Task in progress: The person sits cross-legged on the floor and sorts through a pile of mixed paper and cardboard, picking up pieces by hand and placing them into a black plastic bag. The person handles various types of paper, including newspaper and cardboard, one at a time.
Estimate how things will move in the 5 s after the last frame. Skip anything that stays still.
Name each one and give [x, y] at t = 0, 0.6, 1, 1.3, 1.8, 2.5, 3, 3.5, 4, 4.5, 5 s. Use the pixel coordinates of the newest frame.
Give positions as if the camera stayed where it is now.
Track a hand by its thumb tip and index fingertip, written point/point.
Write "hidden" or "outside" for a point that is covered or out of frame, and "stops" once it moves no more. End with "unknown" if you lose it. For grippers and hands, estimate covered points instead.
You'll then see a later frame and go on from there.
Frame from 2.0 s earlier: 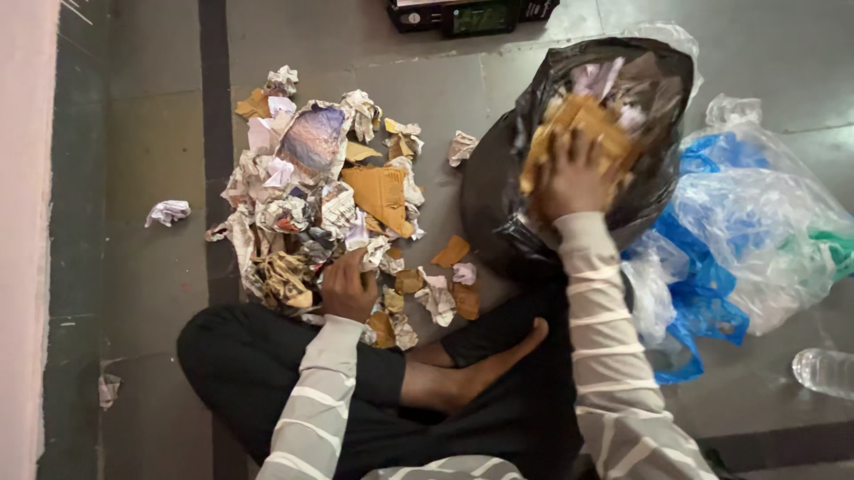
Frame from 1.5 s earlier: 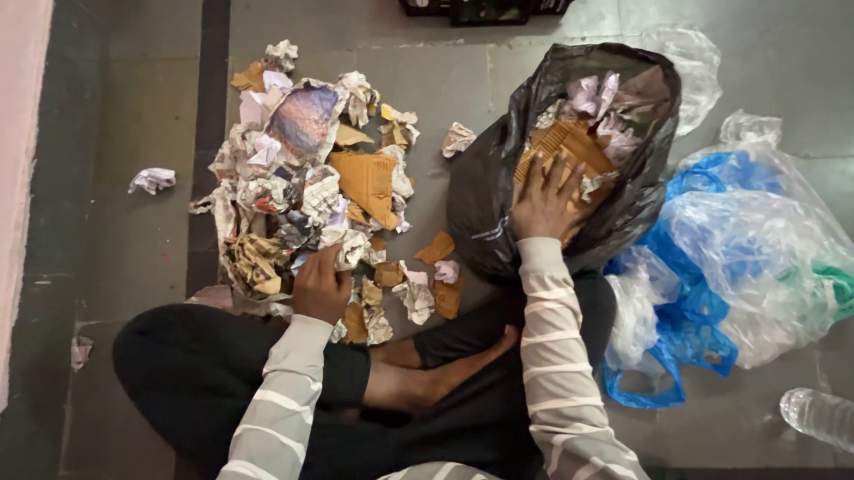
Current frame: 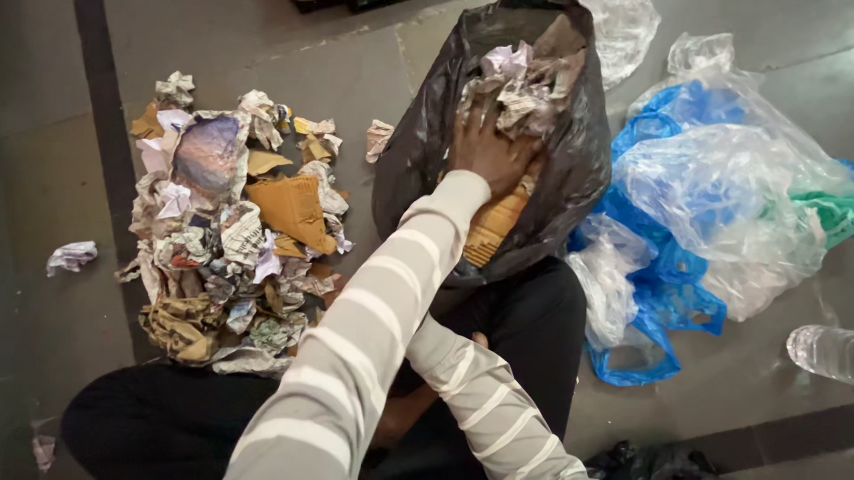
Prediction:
crumpled newspaper wad: [523, 107] [513, 109] [506, 84] [506, 84] [506, 84] [506, 84] hidden hidden hidden hidden hidden
handful of newspaper and cardboard scraps: [363, 312] [363, 312] [363, 312] [363, 312] [348, 319] [495, 127] [495, 85] [362, 151] stops
crumpled brown paper: [181, 327] [181, 327] [181, 327] [181, 327] [181, 314] [180, 296] [169, 303] [140, 317] [209, 346] [289, 363] [550, 75]
crumpled dark-printed newspaper: [180, 249] [180, 249] [180, 249] [180, 249] [180, 249] [188, 251] [159, 254] [135, 260] [184, 264] [303, 257] [307, 274]
left hand: [533, 147]/[522, 133] [537, 143]/[520, 123] [536, 170]/[509, 114] [216, 249]/[203, 228] [230, 301]/[162, 253] [189, 281]/[177, 270] [171, 282]/[160, 274] [136, 294]/[126, 286] [184, 340]/[189, 289] [293, 270]/[296, 259] [292, 278]/[295, 270]
right hand: [336, 310]/[334, 278] [331, 300]/[329, 277] [347, 278]/[347, 260] [351, 269]/[353, 257] [346, 326]/[322, 308] [474, 116]/[482, 99] [444, 104]/[467, 72] [380, 171]/[375, 155] [228, 352]/[211, 297] [301, 357]/[285, 326] [562, 92]/[587, 55]

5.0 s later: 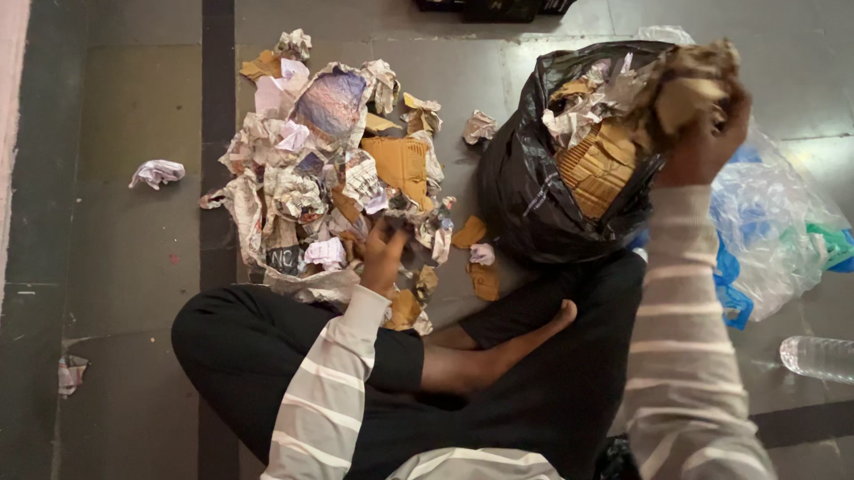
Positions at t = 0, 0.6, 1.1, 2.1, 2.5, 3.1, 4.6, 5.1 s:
black plastic garbage bag: [580, 153] [580, 153] [602, 156] [615, 141] [592, 135] [604, 143] stops
crumpled brown paper: [687, 91] [626, 165] [650, 179] hidden hidden hidden hidden hidden
crumpled dark-printed newspaper: [420, 227] [612, 136] [613, 159] hidden hidden hidden hidden hidden
small lilac paper ball with cardboard scrap: [483, 261] [483, 261] [483, 261] [483, 261] [483, 261] [483, 261] [471, 250] [470, 250]
left hand: [407, 227]/[408, 222] [594, 162]/[588, 137] [566, 224]/[573, 171] [549, 215]/[548, 214] [526, 214]/[531, 208] [498, 190]/[507, 180] [420, 316]/[432, 283] [419, 306]/[429, 296]
right hand: [692, 105]/[714, 82] [623, 190]/[659, 149] [655, 204]/[689, 184] [554, 198]/[540, 161] [504, 193]/[502, 172] [599, 136]/[600, 122] [464, 272]/[464, 246] [467, 254]/[461, 237]

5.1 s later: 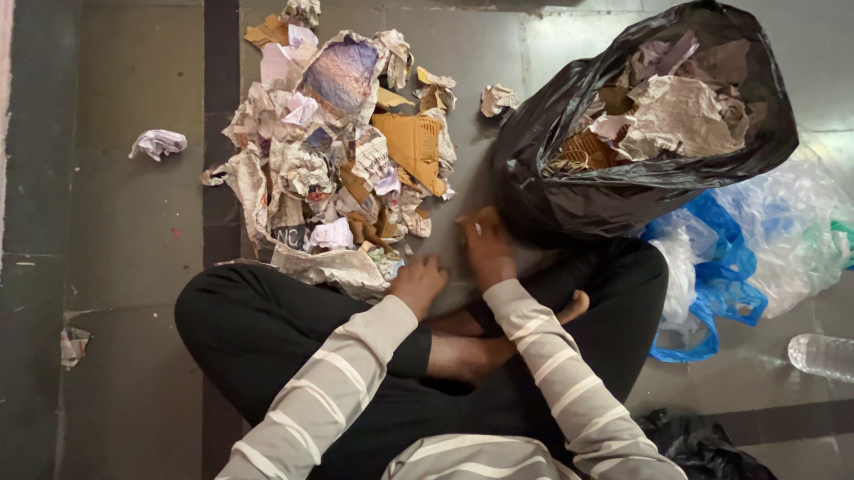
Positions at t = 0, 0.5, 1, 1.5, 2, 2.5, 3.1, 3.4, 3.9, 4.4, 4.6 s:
small lilac paper ball with cardboard scrap: [478, 233] [479, 248] [693, 144] [615, 96] hidden hidden hidden hidden hidden hidden hidden
small brown cardboard scrap: [476, 219] [476, 219] [476, 219] [476, 219] [476, 219] [476, 219] [476, 219] [476, 219] [457, 263] [523, 218] [650, 131]
pale blue printed paper slip: hidden hidden hidden hidden [429, 234] [423, 234] [614, 184] [619, 103] stops
small crumpled newspaper scrap: hidden [429, 247] [431, 234] [433, 230] [419, 238] [405, 246] [420, 240] [417, 241] [434, 241] stops
left hand: [424, 290]/[434, 280] [421, 232]/[413, 213] [416, 215]/[407, 201] [418, 216]/[407, 201] [408, 221]/[409, 204] [392, 216]/[391, 197] [407, 216]/[406, 193] [403, 216]/[398, 196] [427, 220]/[416, 202] stops
right hand: [474, 238]/[469, 220] [466, 251]/[479, 239] [659, 135]/[695, 143] [472, 261]/[486, 236] [447, 268]/[470, 234] [425, 264]/[436, 224] [602, 193]/[651, 176] [674, 127]/[742, 110] [455, 272]/[460, 241] [518, 232]/[525, 230] [629, 148]/[676, 125]

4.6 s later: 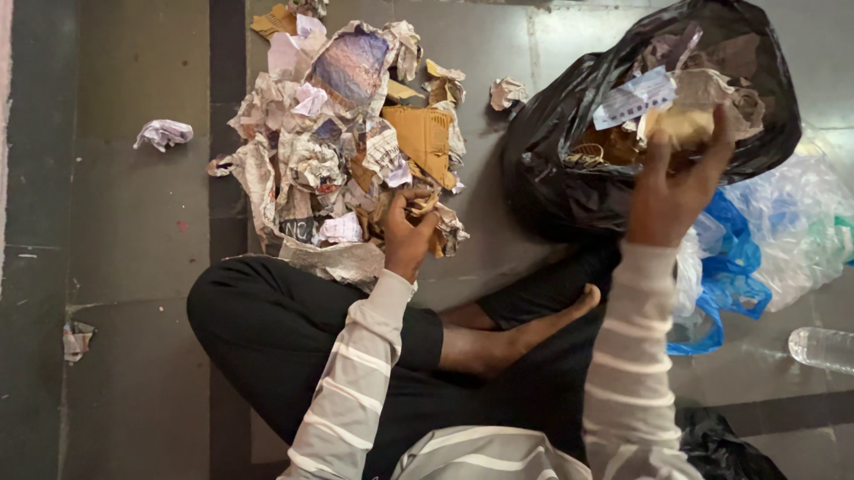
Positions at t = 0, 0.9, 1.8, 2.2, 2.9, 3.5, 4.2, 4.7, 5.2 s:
small brown cardboard scrap: [678, 127] [669, 108] stops
small crumpled newspaper scrap: [447, 229] [468, 242] [536, 241] [669, 139] hidden hidden hidden hidden hidden
small tan cardboard piece: hidden [448, 262] [434, 254] [432, 257] [446, 274] [438, 258] [532, 222] [613, 98] [613, 98]
left hand: [438, 213]/[428, 196] [460, 232]/[465, 213] [439, 216]/[441, 209] [438, 219]/[438, 211] [464, 230]/[478, 227] [434, 231]/[441, 214] [438, 214]/[459, 216] [437, 225]/[437, 222] [440, 212]/[439, 214]
right hand: [655, 144]/[705, 122] [456, 259]/[483, 213] [524, 237]/[537, 230] [695, 116]/[741, 95] [489, 259]/[491, 229] [622, 164]/[638, 144] [541, 249]/[564, 232] [789, 178]/outside outside

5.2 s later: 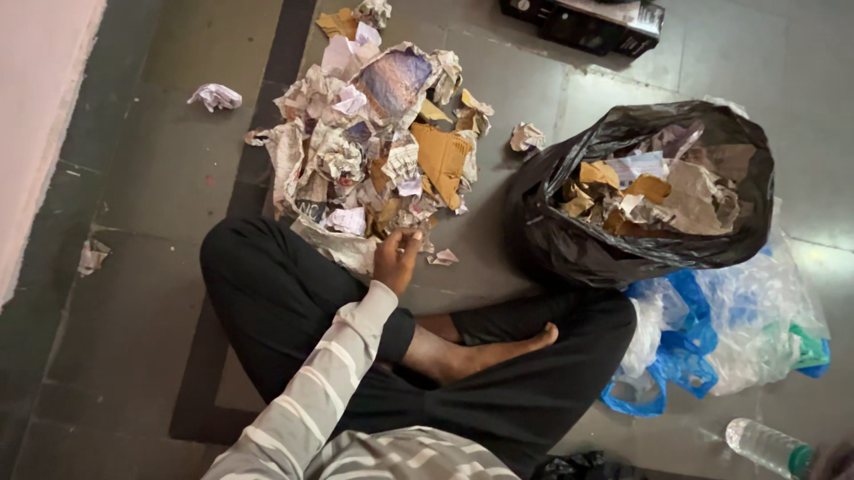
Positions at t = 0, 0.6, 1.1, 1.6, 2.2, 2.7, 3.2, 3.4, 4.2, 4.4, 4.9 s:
crumpled lilac-white paper: [215, 97] [215, 97] [215, 97] [220, 97] [305, 98] [355, 103] [368, 100] [365, 101] [369, 117] [362, 121] [310, 125]
crumpled newspaper ball: [444, 75] [444, 75] [444, 75] [444, 75] [444, 75] [444, 75] [444, 75] [444, 75] [487, 106] [620, 152] [648, 209]
small crumpled newspaper ball: [526, 137] [526, 137] [526, 137] [526, 137] [526, 137] [537, 147] [469, 155] hidden hidden hidden hidden
newspaper with purple picture: [395, 83] [395, 83] [395, 83] [395, 83] [385, 170] [437, 192] stops
torn orange-brown cardboard scrap: [338, 23] [338, 23] [338, 23] [326, 23] [360, 104] [386, 117] stops
small grey newspaper wad: [374, 11] [374, 11] [374, 11] [375, 10] [395, 109] [426, 119] stops
left hand: [416, 237]/[417, 238] [368, 197]/[369, 196] [233, 83]/[191, 85] [271, 93]/[201, 85] [326, 109]/[307, 91] [380, 134]/[370, 102] [388, 128]/[380, 97] [389, 128]/[382, 98] [373, 128]/[370, 98] [360, 127]/[360, 98] [298, 118]/[285, 102]
right hand: [832, 389]/outside [623, 276]/[635, 257] [445, 75]/[452, 69] [318, 27]/outside [359, 119]/[363, 108] [483, 98]/[518, 92] [452, 159]/[454, 143] [462, 168]/[476, 130] [474, 123]/[495, 95] [607, 153]/[643, 137] [635, 219]/[661, 210]

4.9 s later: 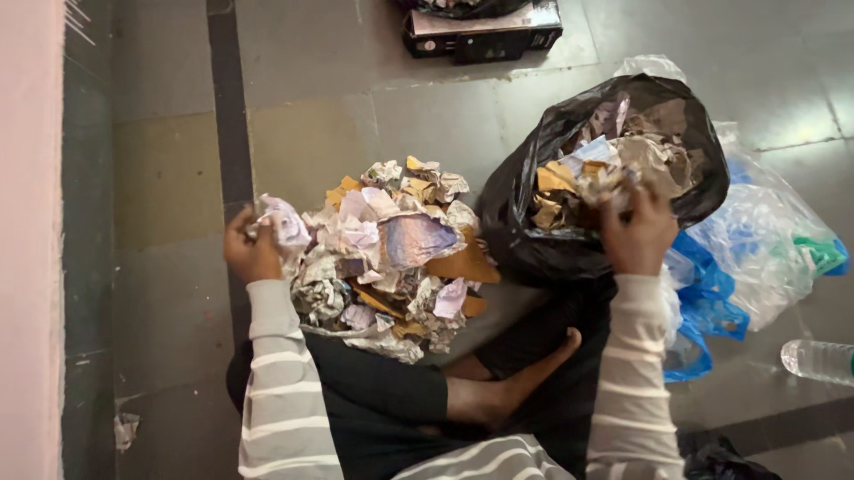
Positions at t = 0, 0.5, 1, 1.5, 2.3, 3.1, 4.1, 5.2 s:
black plastic garbage bag: [603, 180] [598, 177] [605, 181] [604, 187] [609, 183] [596, 191] [616, 194] [591, 181]
crumpled lilac-white paper: [282, 224] [306, 268] [529, 220] [655, 234] stops
crumpled newspaper ball: [611, 187] [612, 217] [612, 217] [612, 217] [612, 217] hidden hidden hidden
newspaper with purple picture: [419, 240] [419, 240] [419, 240] [419, 240] [419, 240] [419, 240] [419, 240] [409, 262]
left hand: [269, 221]/[252, 212] [288, 264]/[272, 255] [519, 206]/[513, 192] [638, 269]/[628, 248] [598, 233]/[587, 207] [574, 287]/[580, 278] [534, 272]/[537, 262] [323, 281]/[301, 269]
right hand: [603, 199]/[624, 182] [599, 271]/[629, 238] [634, 303]/[640, 296] [635, 312]/[648, 300] [629, 251]/[628, 243] [696, 197]/[707, 192] [734, 242]/[749, 239] [450, 280]/[448, 268]

